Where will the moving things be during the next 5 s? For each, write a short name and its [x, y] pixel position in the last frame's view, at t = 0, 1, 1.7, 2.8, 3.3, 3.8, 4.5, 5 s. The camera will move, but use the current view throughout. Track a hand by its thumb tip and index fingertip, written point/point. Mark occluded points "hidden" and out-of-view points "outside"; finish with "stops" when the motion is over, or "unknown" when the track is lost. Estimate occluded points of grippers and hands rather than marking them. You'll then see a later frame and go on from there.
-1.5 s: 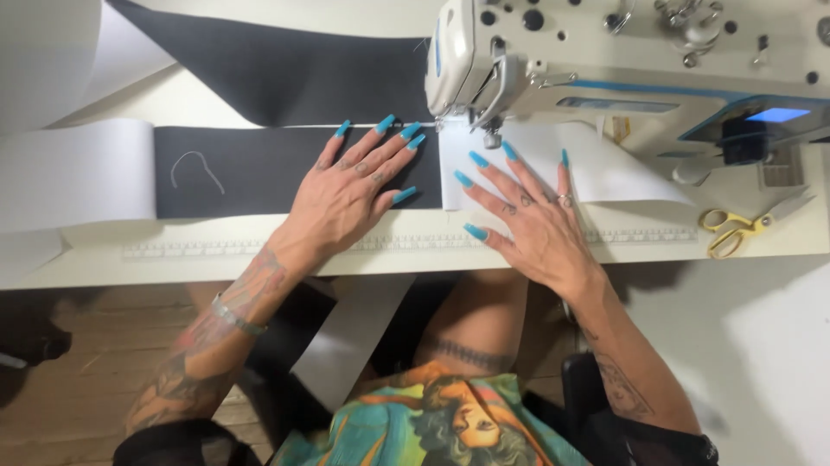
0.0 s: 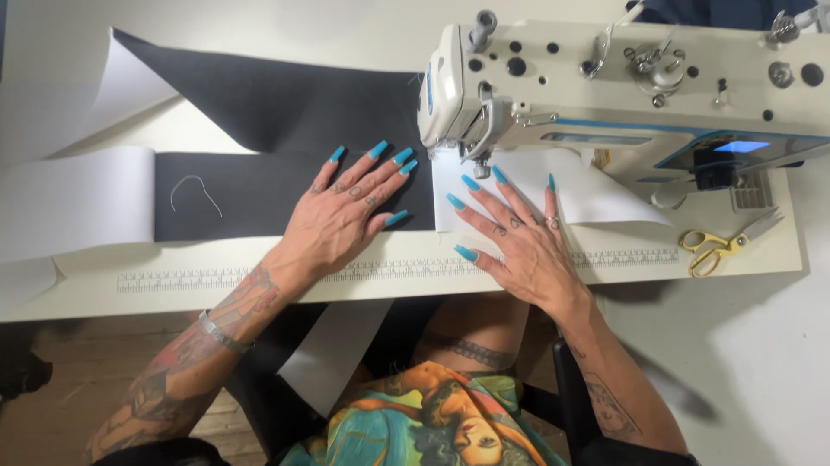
black and white fabric strip with loose thread: [285, 194] [285, 194] [279, 199] [268, 228] [275, 224] [271, 200] [275, 168] [263, 143]
left hand: [395, 217]/[409, 171] [393, 214]/[409, 169] [392, 218]/[407, 176] [381, 236]/[398, 196] [382, 232]/[398, 191] [372, 210]/[391, 173] [367, 182]/[390, 148] [371, 167]/[388, 129]
right hand: [464, 252]/[455, 206] [463, 251]/[456, 204] [465, 260]/[457, 214] [469, 278]/[462, 231] [471, 273]/[463, 227] [475, 259]/[467, 212] [482, 231]/[471, 185] [476, 212]/[466, 166]

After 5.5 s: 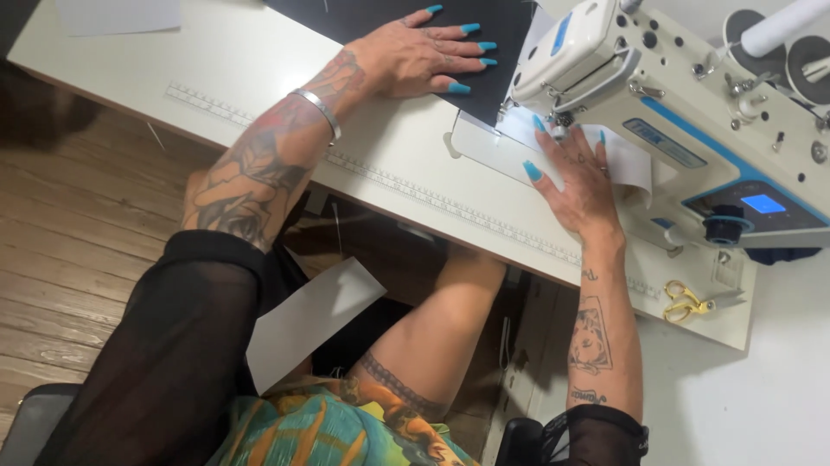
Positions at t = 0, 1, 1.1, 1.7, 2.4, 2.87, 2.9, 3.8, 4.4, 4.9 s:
black and white fabric strip with loose thread: [376, 13] [384, 15] [385, 12] [389, 11] [392, 6] [399, 3] [399, 2] [412, 35] stops
black and white fabric strip: [266, 304] [266, 304] [266, 304] [266, 304] [266, 304] [266, 304] [266, 304] [266, 304] [206, 384] [295, 436]
left hand: [460, 84]/[487, 64] [469, 77]/[492, 57] [470, 77]/[492, 58] [472, 78]/[495, 59] [473, 78]/[496, 58] [477, 78]/[500, 56] [477, 78]/[500, 55] [294, 235]/[250, 229] [191, 386]/[182, 356] outside
right hand: [534, 172]/[538, 132] [646, 231]/[662, 224] [653, 233]/[678, 224] [655, 243]/[665, 233] [659, 246]/[680, 233] [657, 243]/[681, 234] [657, 243]/[681, 234] [443, 305]/[445, 302] [301, 391]/[296, 364] [529, 373]/[525, 356]

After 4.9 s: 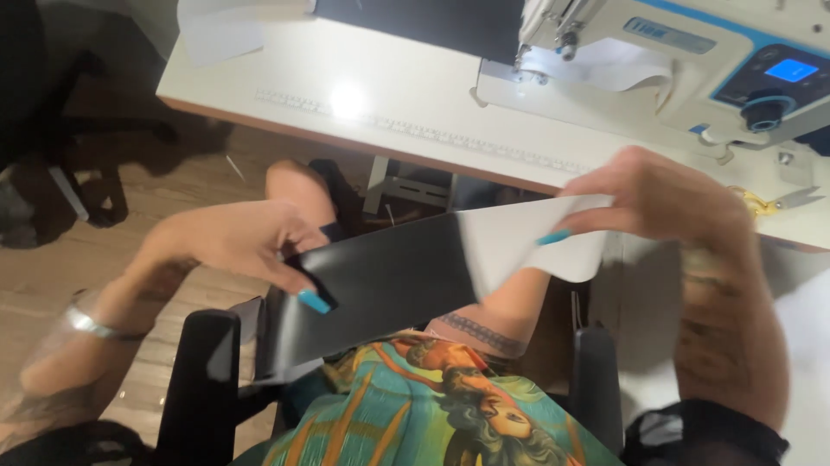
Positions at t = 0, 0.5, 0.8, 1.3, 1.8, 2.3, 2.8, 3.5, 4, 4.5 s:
black and white fabric strip: [376, 285] [395, 219] [471, 87] [455, 101] [389, 58] [449, 195] [479, 208] [428, 274] [512, 259] [744, 263]
black and white fabric strip: hidden [326, 273] [326, 273] [326, 273] [326, 273] [317, 288] [307, 272] [311, 264] [310, 267] [305, 289]
left hand: [315, 305]/[309, 302] [231, 213]/[231, 209] [211, 71]/[219, 72] [342, 93]/[335, 101] [171, 6]/outside [404, 143]/[413, 155] [432, 123]/[441, 128] [419, 10]/[379, 26] [178, 23]/[158, 57] [246, 319]/[238, 321]
right hand: [563, 234]/[557, 225] [718, 195]/[708, 185] [818, 121]/[799, 113] [644, 133]/[633, 126] [686, 124]/[642, 99] [473, 200]/[465, 164] [482, 180]/[470, 146] [450, 141]/[498, 13] [561, 222]/[537, 230] [753, 271]/[715, 250]

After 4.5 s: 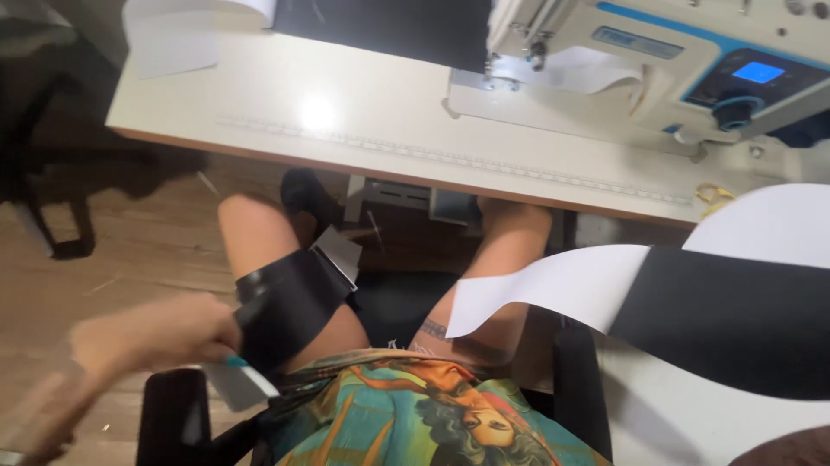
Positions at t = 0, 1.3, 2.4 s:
black and white fabric strip: [733, 317] [433, 161] [395, 89]
black and white fabric strip: [288, 308] hidden [306, 297]
left hand: [222, 359]/[213, 362] [428, 205]/[388, 143] [176, 24]/[160, 18]
right hand: [740, 308]/[700, 280] [623, 186]/[495, 216] [631, 145]/[672, 143]

